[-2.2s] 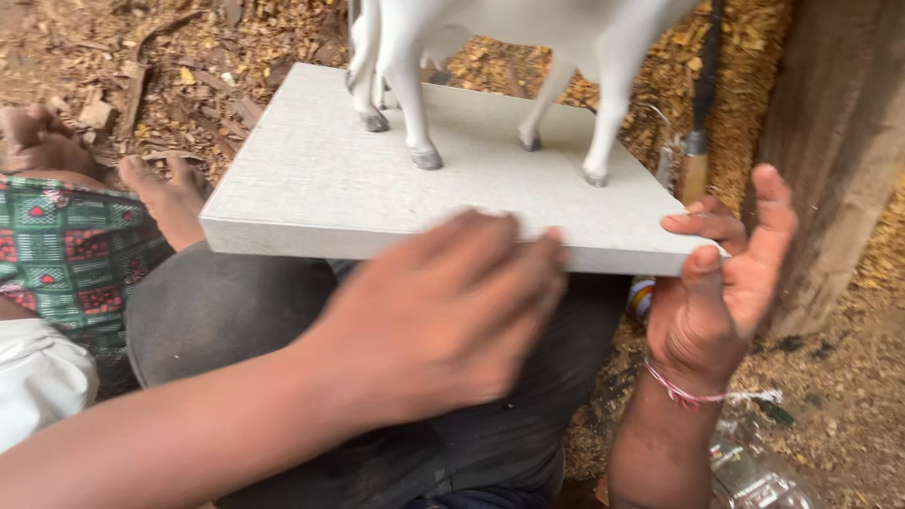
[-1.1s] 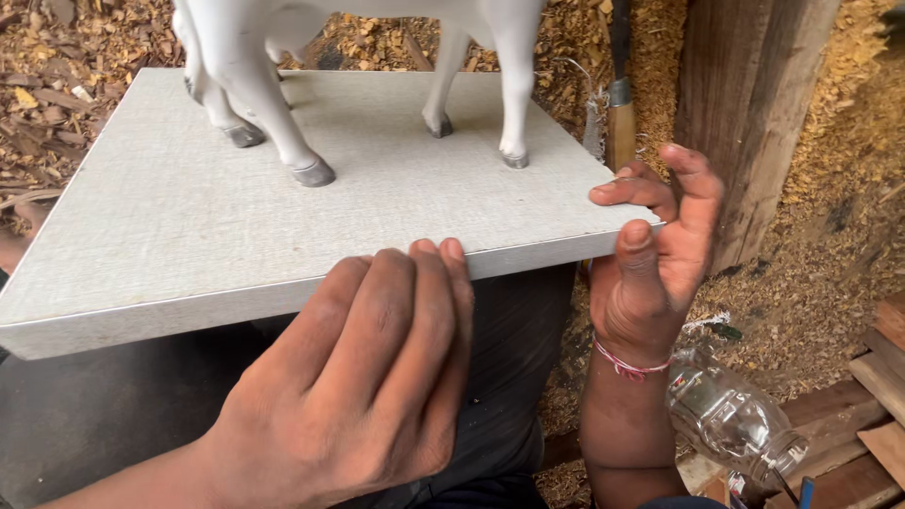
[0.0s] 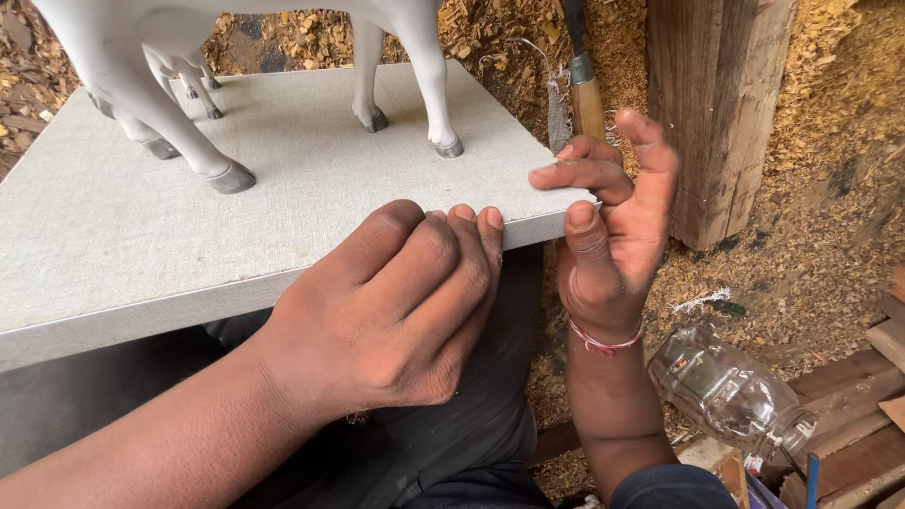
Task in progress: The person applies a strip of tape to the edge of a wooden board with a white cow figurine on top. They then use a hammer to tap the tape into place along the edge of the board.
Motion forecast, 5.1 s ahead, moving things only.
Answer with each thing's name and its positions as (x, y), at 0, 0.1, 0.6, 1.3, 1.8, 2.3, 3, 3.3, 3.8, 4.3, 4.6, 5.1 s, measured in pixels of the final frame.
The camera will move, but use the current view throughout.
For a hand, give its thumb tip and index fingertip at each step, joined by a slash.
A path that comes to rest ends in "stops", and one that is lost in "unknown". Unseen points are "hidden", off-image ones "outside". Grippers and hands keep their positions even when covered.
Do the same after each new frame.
grey-white board with white cow figurine: (283, 170) (281, 171) (298, 161) (299, 161) (274, 172) (278, 187) (267, 241) (284, 202) (282, 211) (284, 208) (326, 231) (258, 328)
left hand: (460, 238)/(489, 204) (461, 240)/(488, 205) (494, 262)/(527, 188) (515, 246)/(538, 199) (511, 270)/(514, 241) (350, 318)/(340, 282) (83, 371)/(64, 337) (350, 293)/(345, 268) (365, 287)/(359, 262) (363, 289)/(364, 258) (109, 266)/outside outside
right hand: (575, 207)/(619, 126) (572, 207)/(619, 129) (567, 201)/(597, 138) (545, 245)/(693, 172) (552, 246)/(650, 235) (553, 237)/(651, 238) (556, 224)/(626, 241) (543, 239)/(624, 229) (471, 257)/(518, 292) (454, 253)/(478, 285) (454, 255)/(489, 274) outside

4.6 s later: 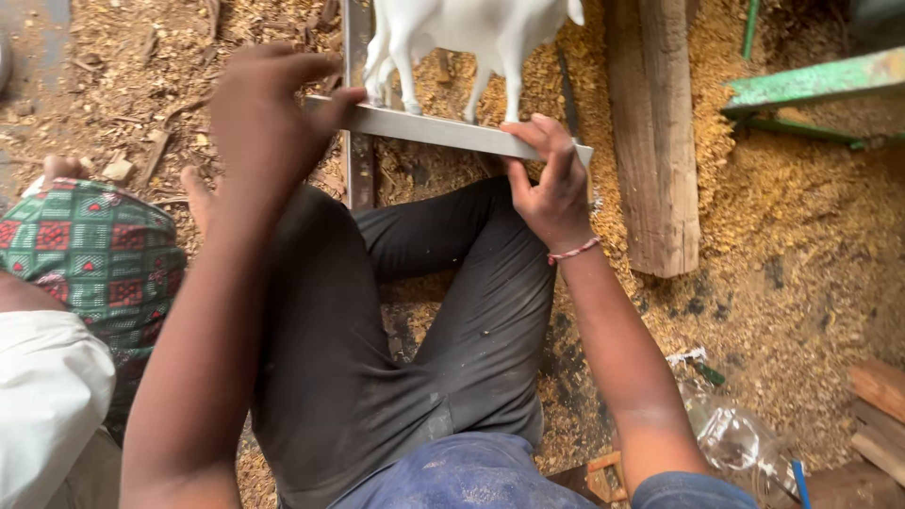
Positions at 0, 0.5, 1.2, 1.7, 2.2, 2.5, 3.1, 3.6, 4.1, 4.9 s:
grey-white board with white cow figurine: (455, 116) (435, 127) (383, 117) (373, 118) (393, 121) (399, 117) (404, 120) (401, 115) (386, 121) (396, 127)
left hand: (370, 104)/(341, 74) (275, 115)/(275, 100) (282, 104)/(281, 94) (288, 105)/(277, 93) (285, 109)/(277, 96) (285, 105)/(281, 95) (290, 105)/(286, 95) (291, 95)/(282, 87) (62, 153)/(86, 141) (183, 164)/(163, 135)
right hand: (506, 153)/(534, 117) (288, 42)/(298, 2) (421, 46)/(454, 15) (392, 54)/(423, 17) (455, 67)/(507, 6) (491, 71)/(543, 17) (493, 66)/(541, 28) (535, 68)/(575, 24) (298, 219)/(301, 196) (155, 194)/(90, 148)

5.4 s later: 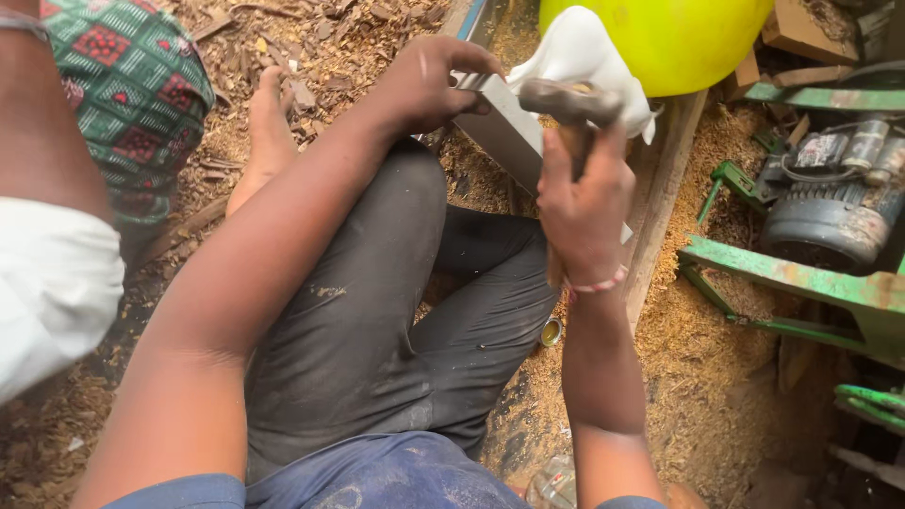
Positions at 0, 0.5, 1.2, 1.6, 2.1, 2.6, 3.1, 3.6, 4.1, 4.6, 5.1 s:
grey-white board with white cow figurine: (523, 130) (511, 130) (519, 138) (543, 128) (554, 137) (562, 139) (592, 140) stops
ball-peen hammer with wooden handle: (571, 130) (540, 125) (556, 135) (580, 149) (590, 158) (603, 175) (629, 188) (626, 205) (644, 216) (665, 236) (673, 254)
left hand: (481, 110)/(495, 72) (491, 112)/(506, 71) (488, 103)/(502, 62) (494, 97)/(513, 68) (505, 90)/(518, 64) (526, 90)/(513, 59) (536, 86)/(530, 59) (548, 95)/(534, 58) (542, 98)/(530, 67) (534, 95)/(525, 75) (537, 92)/(524, 72)
right hand: (557, 133)/(584, 102) (519, 122)/(550, 86) (537, 136)/(568, 108) (562, 145)/(595, 116) (570, 155)/(611, 122) (586, 170)/(627, 139) (605, 182)/(649, 158) (611, 194)/(653, 171) (627, 215)/(667, 194) (647, 228)/(684, 211) (654, 248)/(685, 233)

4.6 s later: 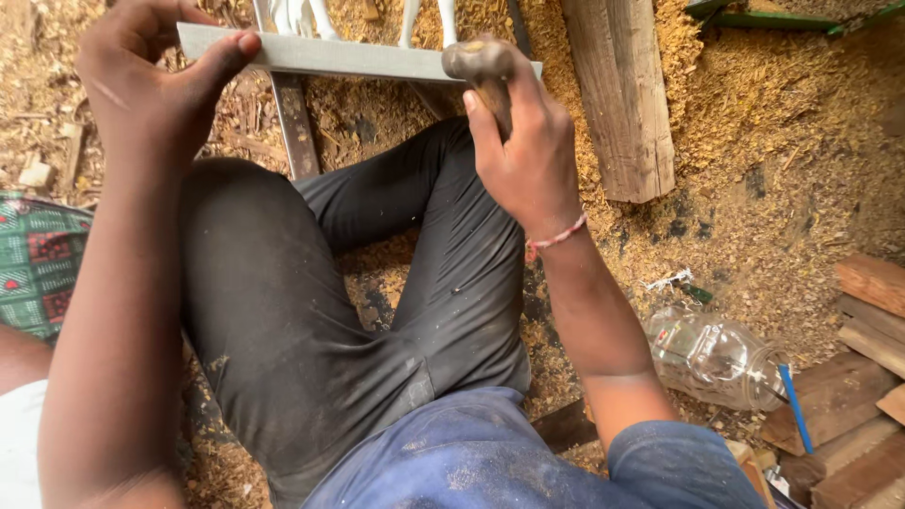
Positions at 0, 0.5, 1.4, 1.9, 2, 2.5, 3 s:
ball-peen hammer with wooden handle: (491, 91) (529, 97) (567, 101) (568, 94) (560, 94) (439, 81) (353, 68)
left hand: (235, 53)/(210, 39) (236, 47)/(210, 35) (240, 48)/(215, 34) (229, 49)/(218, 40) (227, 52)/(219, 39) (228, 39)/(202, 19) unknown
right hand: (470, 94)/(490, 45) (507, 104)/(527, 63) (553, 99)/(572, 66) (548, 98)/(572, 60) (538, 97)/(557, 64) (425, 89)/(444, 36) (338, 84)/(348, 11)

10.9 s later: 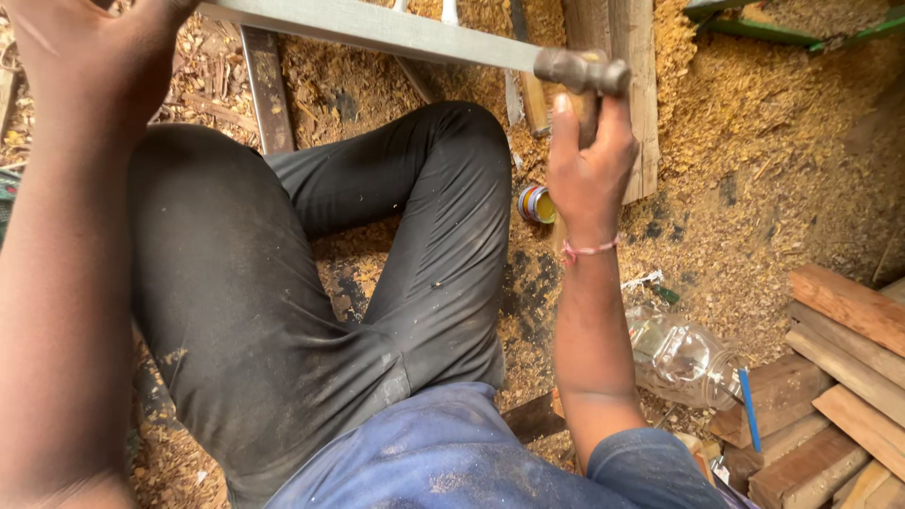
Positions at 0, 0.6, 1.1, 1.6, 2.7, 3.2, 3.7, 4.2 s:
grey-white board with white cow figurine: (353, 23) (334, 19) (328, 21) (265, 22) (288, 37) (294, 49) (228, 33) (240, 29)
ball-peen hammer with wooden handle: (585, 102) (503, 66) (396, 53) (246, 8) outside (210, 1) (278, 58) (225, 32)
left hand: (163, 9)/outside (160, 6)/outside (184, 8)/outside (158, 5)/outside (220, 15)/outside (213, 4)/outside outside outside
right hand: (565, 102)/(583, 74) (476, 70)/(497, 25) (378, 60)/outside (229, 27)/outside (162, 11)/outside (197, 29)/outside (258, 71)/(248, 19) (201, 48)/outside

